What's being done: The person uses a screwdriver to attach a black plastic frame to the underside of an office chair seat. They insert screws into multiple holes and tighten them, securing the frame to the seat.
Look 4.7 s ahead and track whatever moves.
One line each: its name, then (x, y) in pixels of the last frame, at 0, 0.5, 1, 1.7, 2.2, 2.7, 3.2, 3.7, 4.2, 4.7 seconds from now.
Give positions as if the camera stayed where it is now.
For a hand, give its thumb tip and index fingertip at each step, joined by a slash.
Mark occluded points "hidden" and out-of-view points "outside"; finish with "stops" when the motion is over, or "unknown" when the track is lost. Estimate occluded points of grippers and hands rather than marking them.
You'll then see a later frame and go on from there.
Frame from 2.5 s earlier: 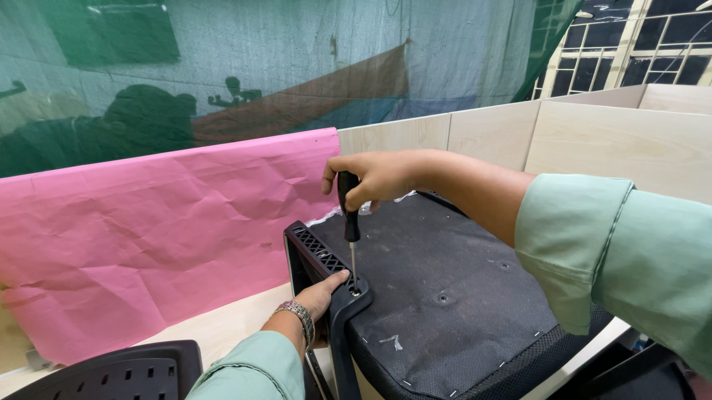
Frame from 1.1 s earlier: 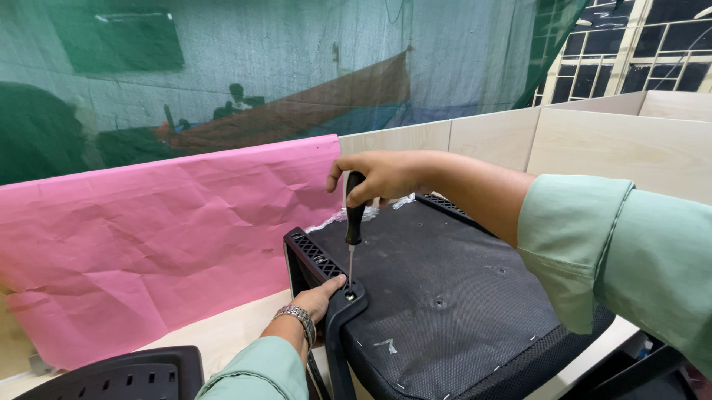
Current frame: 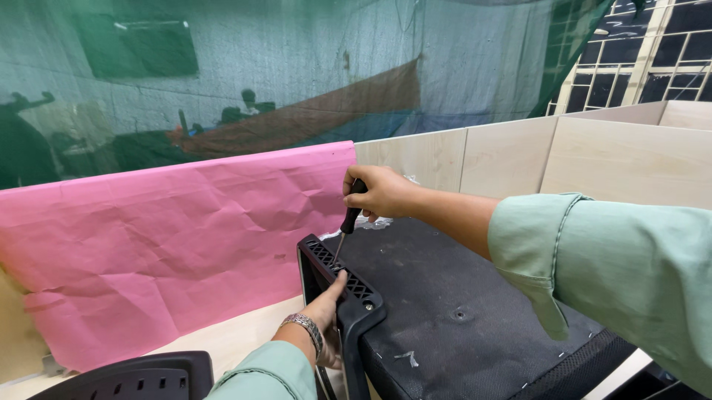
black-handled screwdriver: (348, 222) (347, 222) (343, 220) (341, 222) (334, 222) (343, 224) (348, 227) (345, 218) stops
left hand: (349, 271)/(360, 316) (350, 273)/(353, 284) (353, 269)/(357, 285) (356, 276)/(354, 302) (355, 277)/(359, 301) (358, 275)/(362, 296) (358, 277)/(356, 306) (356, 272)/(354, 306) (330, 248)/(353, 284) (343, 258)/(344, 279)
right hand: (346, 202)/(349, 197) (344, 201)/(344, 197) (340, 200)/(341, 195) (333, 204)/(334, 198) (318, 200)/(313, 199) (326, 198)/(328, 195) (333, 192)/(340, 192) (334, 188)/(336, 186) (335, 186)/(347, 189) (333, 197)/(340, 193)

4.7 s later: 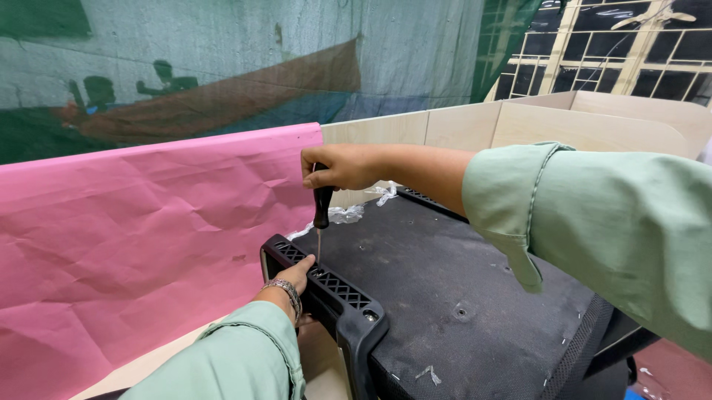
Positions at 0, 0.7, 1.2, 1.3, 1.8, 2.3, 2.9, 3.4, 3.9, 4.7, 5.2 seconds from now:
right hand: (307, 186)/(313, 180) (305, 185)/(290, 178) (296, 191)/(288, 185) (299, 194)/(284, 185) (298, 189)/(299, 184) (296, 189)/(310, 180) (305, 183)/(309, 177) (301, 195)/(289, 182) (317, 195)/(294, 184) (298, 197)/(299, 189) (314, 199)/(302, 189)

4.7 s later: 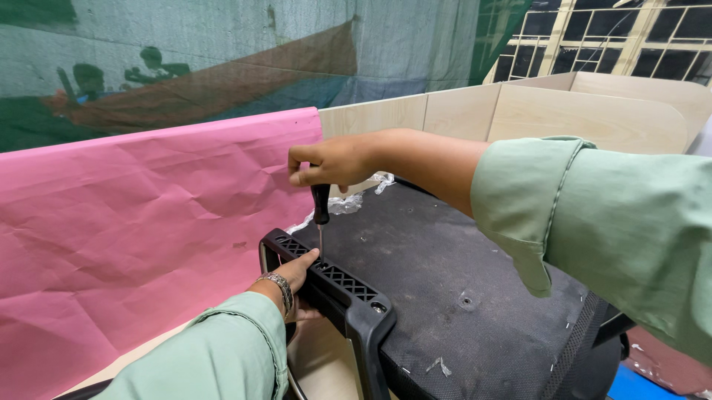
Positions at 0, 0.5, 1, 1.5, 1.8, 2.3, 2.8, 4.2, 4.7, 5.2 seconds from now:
left hand: (319, 248)/(326, 272) (319, 251)/(324, 276) (322, 252)/(325, 278) (322, 252)/(329, 278) (321, 252)/(326, 278) (321, 251)/(329, 277) (318, 254)/(320, 278) (316, 243)/(313, 259) (317, 244)/(310, 263) (315, 244)/(307, 264)
right hand: (300, 186)/(300, 178) (316, 188)/(303, 178) (309, 191)/(292, 183) (307, 186)/(310, 181) (315, 183)/(309, 177) (323, 187)/(310, 178) (316, 190)/(311, 188) (312, 174)/(303, 165) (317, 181)/(300, 170) (321, 180)/(289, 162)

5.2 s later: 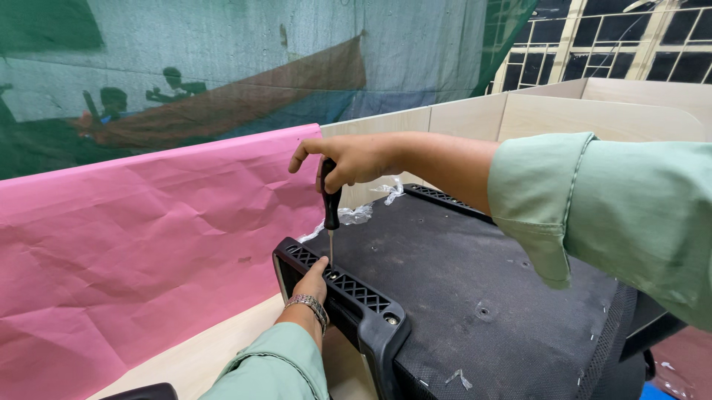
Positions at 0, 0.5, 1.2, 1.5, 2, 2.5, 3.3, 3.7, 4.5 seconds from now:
right hand: (327, 191)/(296, 174) (319, 187)/(302, 175) (312, 188)/(307, 178) (318, 188)/(298, 178) (316, 189)/(304, 180) (318, 190)/(304, 177) (303, 194)/(309, 181) (321, 184)/(318, 173) (321, 188)/(300, 170)

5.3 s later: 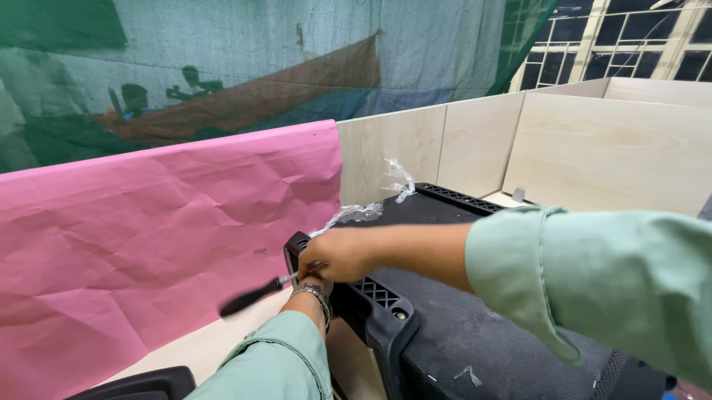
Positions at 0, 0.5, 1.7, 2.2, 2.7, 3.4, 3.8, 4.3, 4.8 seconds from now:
right hand: (321, 271)/(300, 265) (330, 264)/(323, 262) (348, 273)/(353, 265) (347, 275)/(368, 271) (354, 273)/(353, 269) (344, 279)/(352, 280) (343, 276)/(363, 281) (345, 272)/(348, 267) (345, 272)/(348, 268)

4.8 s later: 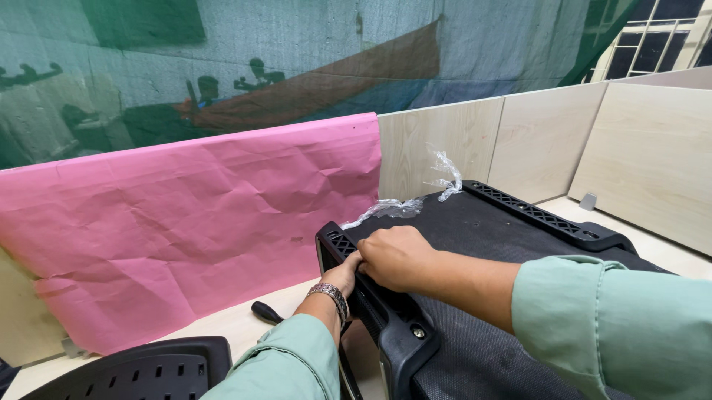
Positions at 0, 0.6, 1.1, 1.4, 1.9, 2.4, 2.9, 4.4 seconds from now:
black-handled screwdriver: (270, 316) (270, 316) (270, 316) (270, 316) (270, 316) (256, 311) hidden (392, 207)
silver screw: hidden hidden (366, 276) (366, 276) (366, 276) (366, 276) (366, 276) (378, 268)
left hand: (365, 245)/(369, 262) (361, 250)/(367, 270) (353, 257)/(358, 277) (365, 252)/(373, 275) (374, 263)/(381, 281) (369, 258)/(372, 280) (373, 255)/(380, 274) (378, 247)/(378, 267)
right hand: (369, 263)/(373, 260) (373, 271)/(374, 265) (365, 272)/(359, 267) (357, 336)/(354, 360) (267, 357)/(272, 367) (232, 366)/(241, 365) (254, 385)/(265, 371) (371, 194)/(383, 155)

